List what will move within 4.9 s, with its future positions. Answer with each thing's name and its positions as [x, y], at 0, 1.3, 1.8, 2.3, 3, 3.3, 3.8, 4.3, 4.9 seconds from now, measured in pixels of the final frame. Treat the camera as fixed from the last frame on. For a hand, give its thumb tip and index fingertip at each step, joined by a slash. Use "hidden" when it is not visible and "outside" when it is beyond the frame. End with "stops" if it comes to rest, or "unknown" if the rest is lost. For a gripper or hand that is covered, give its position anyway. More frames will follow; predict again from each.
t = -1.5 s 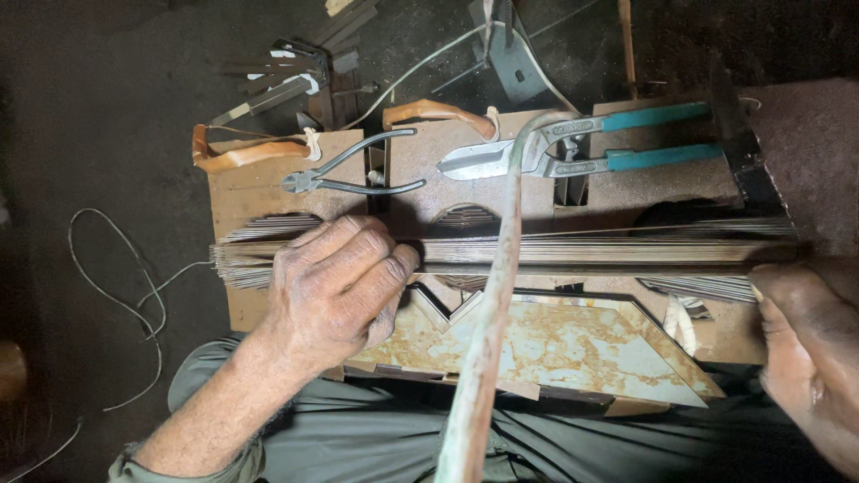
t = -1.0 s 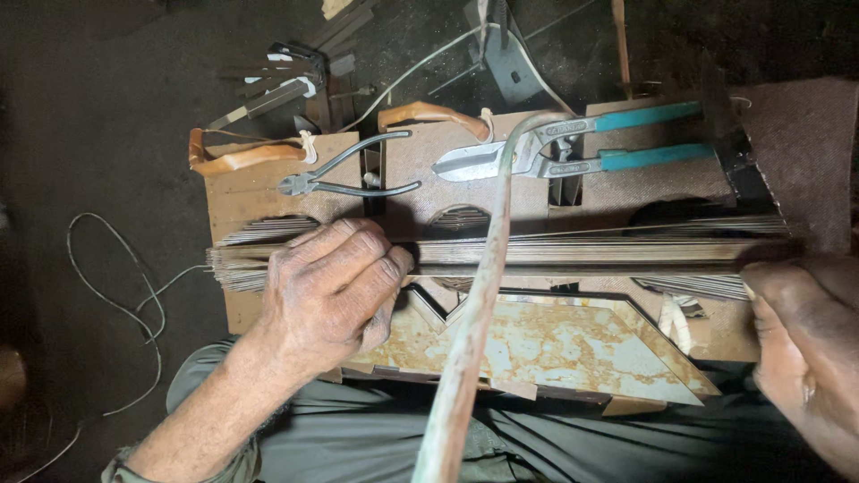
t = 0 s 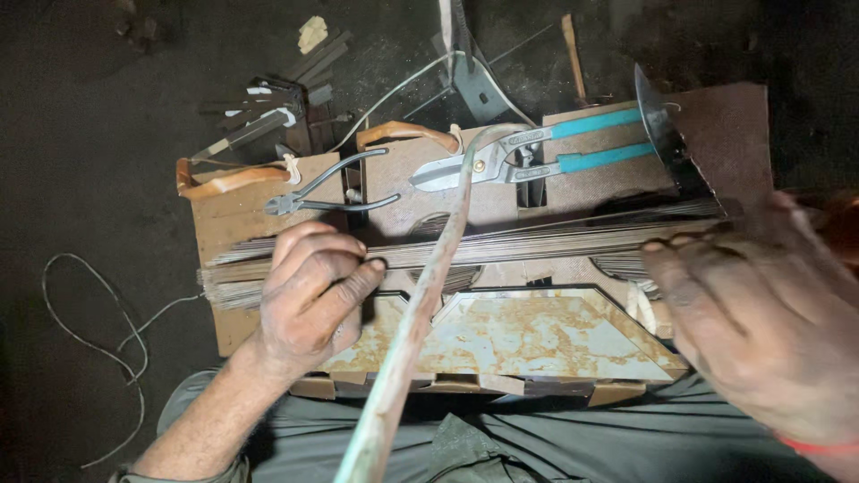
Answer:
thin notched steel lamination sheet: [470, 338] [470, 338] [470, 338] [470, 338] [334, 380] [269, 380] [323, 336] [297, 271] [240, 273]

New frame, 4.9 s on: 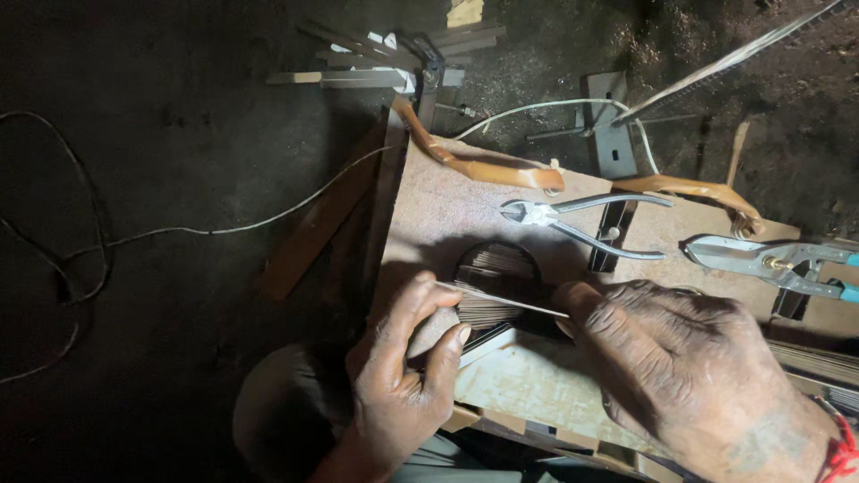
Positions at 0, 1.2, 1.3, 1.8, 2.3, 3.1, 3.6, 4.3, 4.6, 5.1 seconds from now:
thin notched steel lamination sheet: [591, 319] [627, 311] [628, 316] [609, 348] [600, 354] [598, 354] [615, 328] [609, 324] [622, 321] hidden
left hand: [459, 332]/[424, 279] [412, 269]/[418, 244] [405, 260]/[414, 249] [391, 288]/[371, 266] [400, 290]/[374, 256] [394, 293]/[358, 263] [430, 274]/[400, 254] [473, 287]/[427, 219] [496, 311]/[515, 285] [574, 362]/[565, 324]
right hand: [607, 375]/[575, 286] [682, 360]/[698, 320] [725, 365]/[773, 359] [790, 393]/[837, 395] [750, 383]/[784, 382] [731, 378]/[785, 378] [764, 374]/[816, 371] [779, 393]/[782, 381] [821, 396]/[828, 388] [732, 441]/[753, 420]

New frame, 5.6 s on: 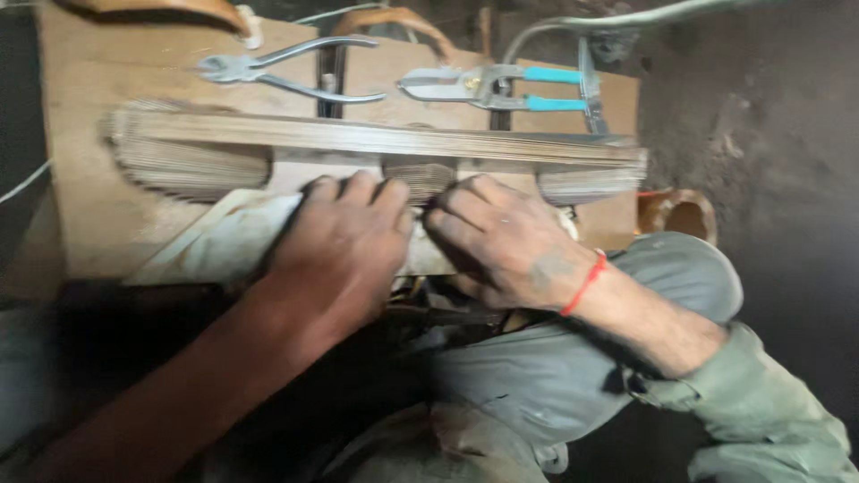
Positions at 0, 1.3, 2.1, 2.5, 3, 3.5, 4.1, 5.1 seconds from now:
thin notched steel lamination sheet: [416, 252] [412, 264] [467, 237] [410, 298] [404, 308] [398, 324] [477, 197] [483, 167]
left hand: [388, 247]/[394, 227] [362, 297]/[405, 229] [415, 274]/[508, 200] [459, 331]/[506, 279] [468, 321]/[512, 266] [440, 319]/[484, 259] [488, 240]/[559, 166] [554, 206]/[617, 131]
right hand: [460, 278]/[437, 219] [455, 300]/[428, 233] [607, 257]/[611, 241] [574, 327]/[560, 290] [527, 324]/[530, 304] [511, 331]/[507, 312] [606, 232]/[626, 205] [583, 218]/[602, 199]

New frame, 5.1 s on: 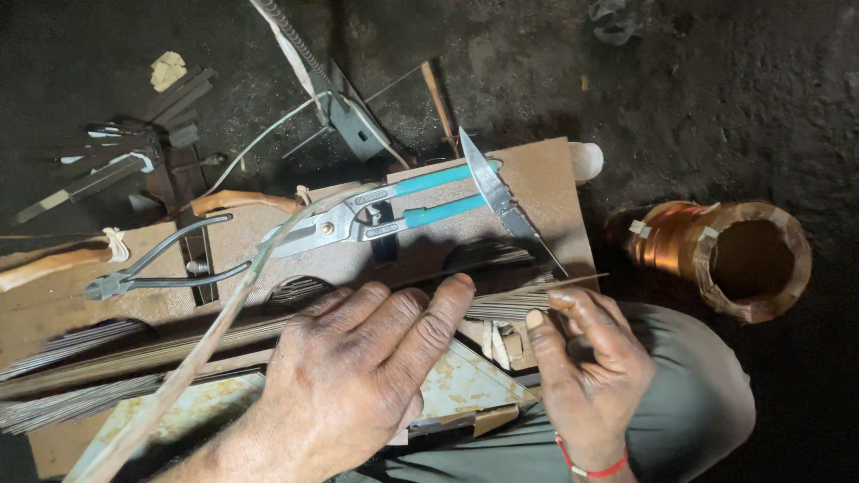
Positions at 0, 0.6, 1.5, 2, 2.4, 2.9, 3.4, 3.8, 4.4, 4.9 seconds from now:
thin notched steel lamination sheet: [349, 329] [392, 317] [397, 326] [306, 355] [317, 316] [328, 343] [311, 337] hidden hidden hidden
thin notched steel lamination sheet: [322, 400] [322, 400] [322, 400] [322, 400] [322, 400] [322, 400] [322, 400] [322, 400] [303, 396] [276, 466]
left hand: [413, 380]/[457, 277] [461, 366]/[513, 281] [488, 348]/[530, 280] [352, 355]/[392, 296] [187, 376]/[164, 346] [177, 376]/[158, 346] [178, 374]/[178, 356] [254, 439]/[240, 396] [250, 436]/[259, 382] outside/[168, 466]
right hand: [537, 319]/[553, 293] [543, 312]/[548, 291] [551, 321]/[560, 295] [550, 312]/[548, 299] [544, 308]/[531, 293] [530, 311]/[519, 305] [503, 344]/[489, 314] [386, 408]/[354, 356] [362, 409]/[314, 367] [349, 466]/[314, 458]

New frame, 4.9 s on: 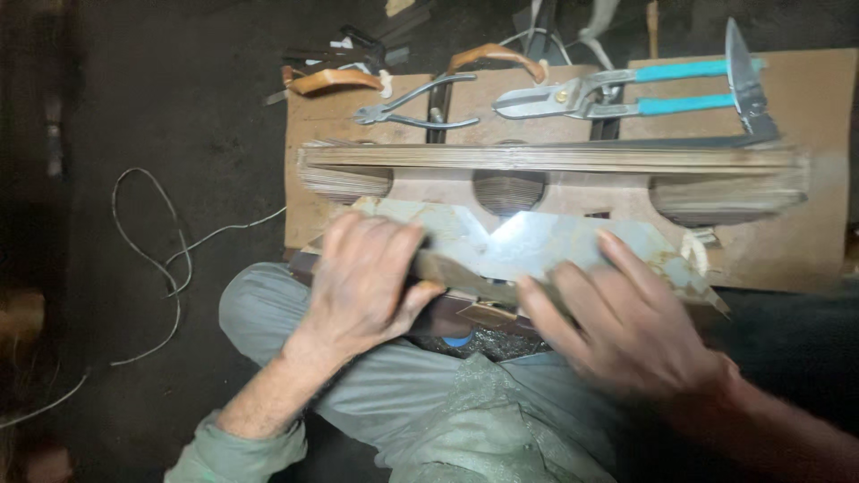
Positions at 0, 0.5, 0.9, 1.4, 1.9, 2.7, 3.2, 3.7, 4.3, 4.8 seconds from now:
thin notched steel lamination sheet: [476, 282] [481, 315] [497, 306] [420, 200] [397, 143] [397, 144] [399, 131] [389, 148] [377, 140] [451, 146]
left hand: [441, 287]/[418, 232] [432, 302]/[402, 285] [427, 361]/[401, 307] [303, 227]/[314, 216] [346, 207]/[284, 159] [348, 199]/[312, 157] [342, 200]/[315, 166] [334, 189]/[308, 169] [323, 184]/[314, 147] [283, 163]/[310, 165]
right hand: [539, 307]/[522, 280] [570, 334]/[545, 307] [592, 314]/[578, 298] [555, 221]/[505, 177] [427, 158]/[405, 123] [447, 187]/[408, 142] [426, 168]/[388, 114] [453, 190]/[408, 143] [407, 170]/[365, 122] [620, 142]/[634, 115]

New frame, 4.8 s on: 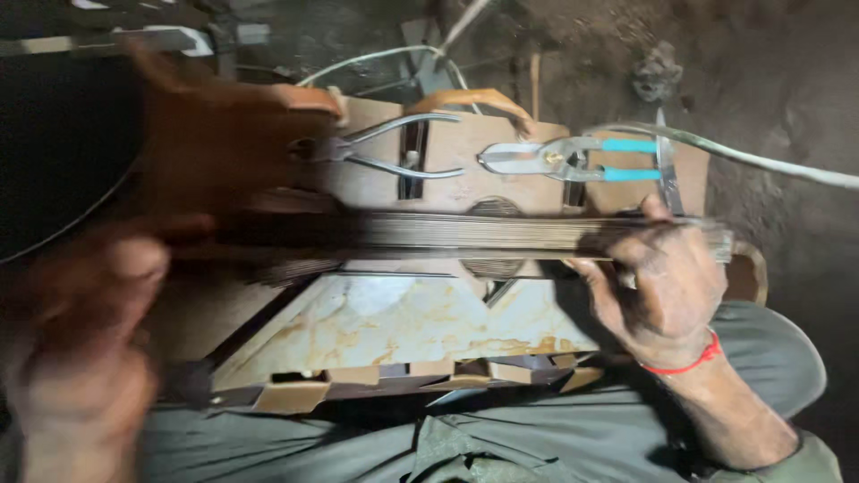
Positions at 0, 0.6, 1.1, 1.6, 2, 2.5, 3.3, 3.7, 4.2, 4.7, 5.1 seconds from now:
thin notched steel lamination sheet: [456, 254] [469, 262] [457, 266] [468, 260] [477, 245] [483, 247] [494, 261] hidden hidden hidden hidden
thin notched steel lamination sheet: [463, 329] [463, 329] [463, 329] [463, 329] [463, 329] [463, 329] [463, 329] [473, 329] [474, 337] [469, 334] [485, 375]
left hand: [165, 256]/[189, 243] [220, 262]/[202, 248] [208, 281]/[165, 270] [226, 263]/[190, 239] [271, 255]/[164, 198] [303, 247]/[253, 194] [399, 287]/[367, 276] [435, 336]/[445, 294] [447, 342]/[451, 318] [445, 343]/[468, 315] [454, 418]/[488, 344]
right hand: [581, 254]/[608, 243] [586, 267]/[624, 252] [580, 262]/[608, 250] [569, 266]/[600, 239] [614, 279]/[602, 255] [614, 264]/[609, 256] [574, 321]/[575, 319] [513, 370]/[497, 316] [510, 372]/[496, 317] [513, 355]/[501, 312] [543, 399]/[527, 354]

